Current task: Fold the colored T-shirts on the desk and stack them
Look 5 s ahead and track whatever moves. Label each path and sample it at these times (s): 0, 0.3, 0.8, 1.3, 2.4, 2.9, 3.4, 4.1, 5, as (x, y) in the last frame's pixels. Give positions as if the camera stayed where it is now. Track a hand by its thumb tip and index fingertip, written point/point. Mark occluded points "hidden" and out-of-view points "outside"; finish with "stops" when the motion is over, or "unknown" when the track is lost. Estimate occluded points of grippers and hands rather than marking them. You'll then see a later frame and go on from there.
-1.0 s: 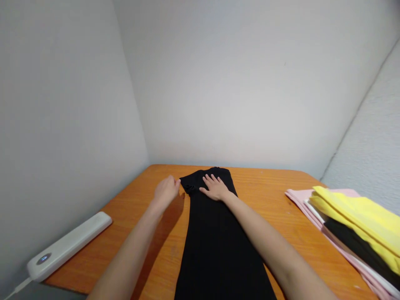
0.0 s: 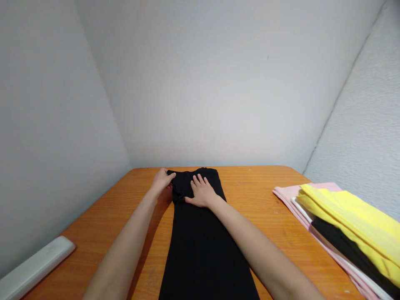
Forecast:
black T-shirt: (201, 235) (201, 235) (203, 232) (204, 238) (201, 246) (202, 246) (205, 255) (215, 289) (215, 223)
left hand: (175, 174)/(172, 176) (184, 171)/(180, 170) (192, 184)/(195, 183) (199, 194)/(200, 181) (194, 182)/(195, 178) (200, 178)/(195, 176) (183, 200)/(185, 193) outside (194, 176)/(195, 187)
right hand: (181, 199)/(190, 181) (176, 204)/(187, 185) (206, 173)/(206, 176) (189, 187)/(195, 178) (187, 212)/(186, 202) (184, 218)/(184, 203) (200, 210)/(197, 199) outside (236, 189)/(238, 194)

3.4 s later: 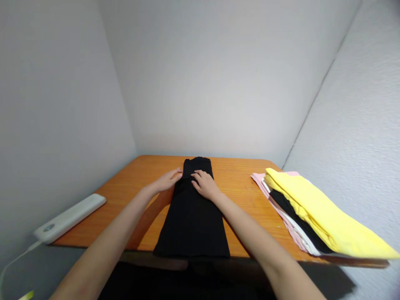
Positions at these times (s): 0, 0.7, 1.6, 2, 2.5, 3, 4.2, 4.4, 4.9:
black T-shirt: (195, 210) (199, 218) (204, 191) (203, 193) (203, 199) (200, 206) (316, 184) (348, 194) (343, 220)
left hand: (182, 175)/(183, 171) (166, 263)/(188, 238) (191, 158)/(191, 166) (188, 172)/(184, 166) (203, 182)/(201, 175) (202, 186)/(198, 179) (281, 154)/(273, 150) (310, 153)/(303, 149) (324, 191)/(321, 182)
right hand: (193, 181)/(192, 175) (240, 268)/(217, 233) (220, 170)/(223, 174) (218, 177)/(222, 175) (204, 187)/(208, 177) (204, 191)/(207, 180) (347, 179)/(369, 183) (380, 184)/outside (330, 198)/(331, 191)

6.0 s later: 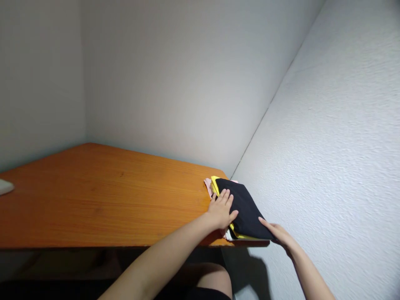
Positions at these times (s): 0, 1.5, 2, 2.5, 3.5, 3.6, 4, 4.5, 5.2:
black T-shirt: (244, 212) hidden hidden (71, 167) (72, 162) stops
pink T-shirt: (208, 186) (119, 179) (141, 166) (187, 182) (158, 232) (155, 230) (159, 215) (139, 224) (174, 230)
stack of folded T-shirts (yellow, black, white): (230, 228) hidden hidden (83, 142) (85, 148) stops
right hand: (259, 219)/(260, 231) outside/(42, 219) (126, 134)/(126, 145) (192, 149)/(192, 158) (150, 202)/(157, 206) (159, 195)/(161, 197) (189, 197)/(183, 198) (182, 205)/(183, 216) (214, 221)/(211, 206)

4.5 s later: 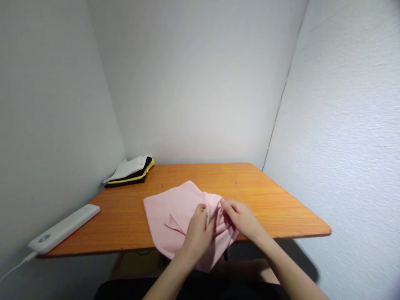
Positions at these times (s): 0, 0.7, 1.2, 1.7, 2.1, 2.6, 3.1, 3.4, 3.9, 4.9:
pink T-shirt: (188, 223) (217, 231) (219, 239) (222, 247) (202, 209) (202, 211) (202, 208) (205, 207) (204, 206) (203, 202)
left hand: (218, 218)/(220, 211) (194, 215)/(199, 208) unknown
right hand: (221, 201)/(225, 212) (256, 212)/(249, 199) unknown

